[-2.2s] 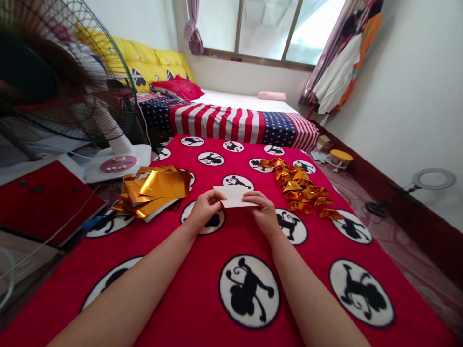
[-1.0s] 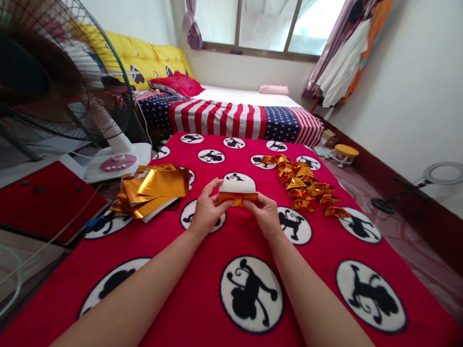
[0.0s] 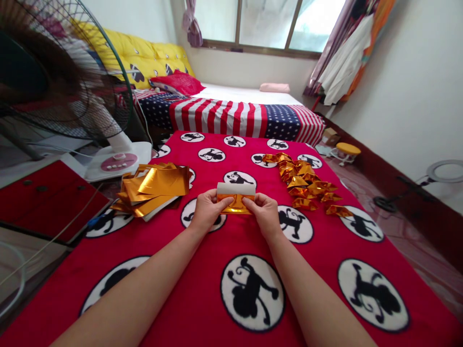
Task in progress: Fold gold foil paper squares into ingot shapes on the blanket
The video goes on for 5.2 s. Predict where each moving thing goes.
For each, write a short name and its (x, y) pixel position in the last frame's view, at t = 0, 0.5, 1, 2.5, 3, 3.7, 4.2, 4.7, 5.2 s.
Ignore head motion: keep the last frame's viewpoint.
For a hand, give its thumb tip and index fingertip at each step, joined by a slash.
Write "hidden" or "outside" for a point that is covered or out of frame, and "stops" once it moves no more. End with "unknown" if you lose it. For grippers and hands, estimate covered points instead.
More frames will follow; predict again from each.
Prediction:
left hand: (236, 199)/(233, 193) (235, 199)/(224, 178) (234, 199)/(232, 196) (233, 196)/(227, 197) (232, 196)/(222, 199) (233, 196)/(229, 194) (233, 197)/(227, 186) (239, 202)/(231, 190) (234, 197)/(231, 201)
right hand: (244, 199)/(245, 201) (248, 195)/(251, 203) (246, 197)/(250, 200) (246, 198)/(253, 195) (246, 197)/(249, 198) (249, 195)/(249, 203) (244, 197)/(249, 192) (240, 203)/(245, 191) (247, 196)/(243, 195)

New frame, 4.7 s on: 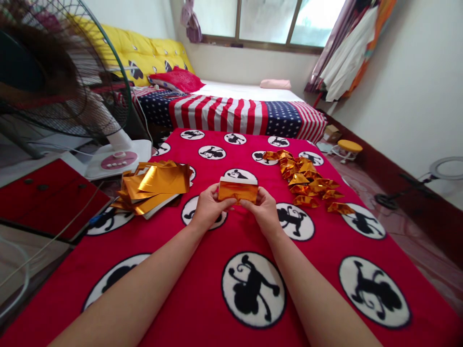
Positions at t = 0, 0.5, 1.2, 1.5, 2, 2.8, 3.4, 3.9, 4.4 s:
gold foil paper square with white back: (238, 191) (239, 195) (236, 200) stops
left hand: (239, 200)/(232, 188) (235, 195)/(232, 198) (232, 192)/(232, 191) (234, 193)/(233, 194) (234, 193)/(234, 194) (231, 191)/(231, 196) stops
right hand: (241, 200)/(246, 189) (247, 193)/(243, 192) (246, 195)/(243, 194) (248, 193)/(244, 196) (249, 193)/(250, 203) (248, 194)/(253, 207) (247, 194)/(249, 206) (249, 192)/(258, 208) (248, 194)/(247, 198)

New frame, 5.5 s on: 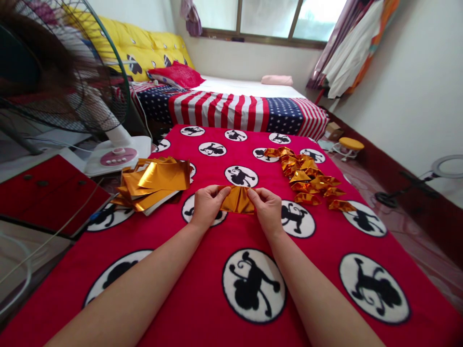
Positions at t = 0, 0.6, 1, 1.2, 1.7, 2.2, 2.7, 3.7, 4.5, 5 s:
left hand: (231, 189)/(229, 196) (230, 193)/(226, 197) (229, 196)/(224, 194) (230, 196)/(228, 191) (235, 202)/(236, 204) (230, 214)/(236, 204) (226, 216)/(236, 204) (221, 216)/(235, 203) (228, 210)/(228, 186) (228, 210)/(229, 185)
right hand: (250, 190)/(248, 198) (246, 195)/(246, 202) (244, 199)/(247, 199) (245, 200)/(243, 198) (245, 200)/(238, 202) (232, 209)/(239, 203) (246, 217)/(241, 205) (239, 217)/(243, 206) (245, 208)/(247, 196) (245, 202)/(246, 195)

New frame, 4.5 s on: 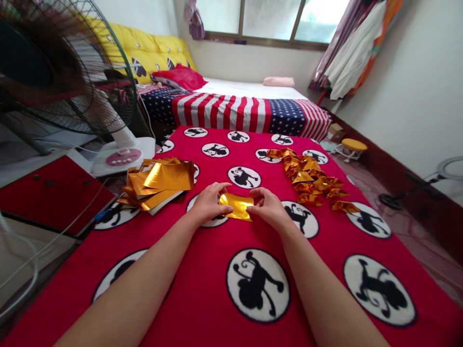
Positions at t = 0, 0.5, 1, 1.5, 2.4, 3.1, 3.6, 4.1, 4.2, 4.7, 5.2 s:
gold foil paper square with white back: (237, 206) (237, 206) (238, 206) (235, 196) (240, 202) (241, 210) (241, 210) (247, 207) (247, 207) (241, 211) (241, 210)
left hand: (232, 210)/(232, 186) (232, 210)/(233, 186) (232, 195)/(230, 194) (229, 190)/(224, 191) (231, 193)/(230, 197) (230, 203)/(227, 207) (237, 214)/(238, 205) unknown
right hand: (249, 208)/(250, 196) (248, 202)/(249, 195) (248, 199)/(251, 194) (251, 193)/(254, 188) (255, 190)/(253, 195) (250, 192)/(252, 196) (252, 194)/(253, 197) (205, 215)/(217, 185) (208, 216)/(218, 186) (236, 200)/(242, 178) (243, 206)/(247, 183)

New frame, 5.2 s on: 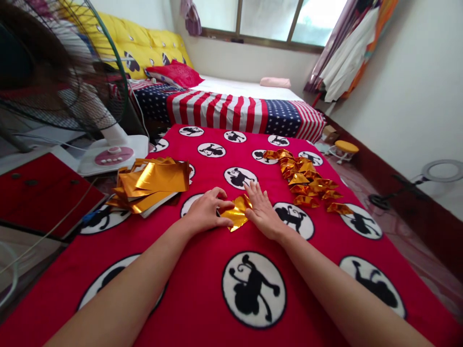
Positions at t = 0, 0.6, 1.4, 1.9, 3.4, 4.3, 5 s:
gold foil paper square with white back: (237, 212) (237, 207) stops
left hand: (234, 224)/(235, 209) (232, 207)/(233, 202) (231, 207)/(233, 201) (231, 206)/(232, 196) (224, 212)/(229, 208) (228, 213)/(224, 217) (224, 217)/(219, 219)
right hand: (239, 208)/(243, 184) (240, 232)/(243, 202) (222, 282)/(216, 246) (232, 230)/(228, 231) (253, 219)/(243, 219) (251, 215)/(249, 220) (249, 216)/(250, 221)

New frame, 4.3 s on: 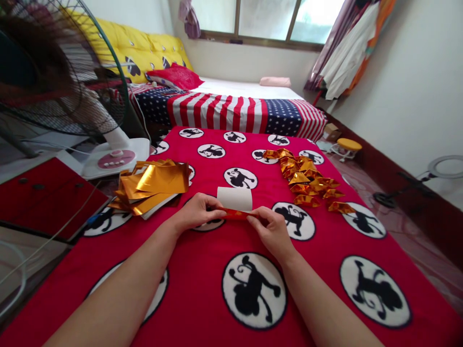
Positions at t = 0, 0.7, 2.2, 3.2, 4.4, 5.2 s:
left hand: (228, 214)/(224, 218) (223, 219)/(219, 220) (222, 213)/(217, 217) (223, 213)/(217, 208) (235, 219)/(226, 214) (226, 219)/(225, 215)
right hand: (250, 216)/(249, 221) (249, 217)/(249, 222) (251, 216)/(254, 224) (251, 217)/(254, 224) (238, 216)/(250, 216) (233, 226)/(237, 206)

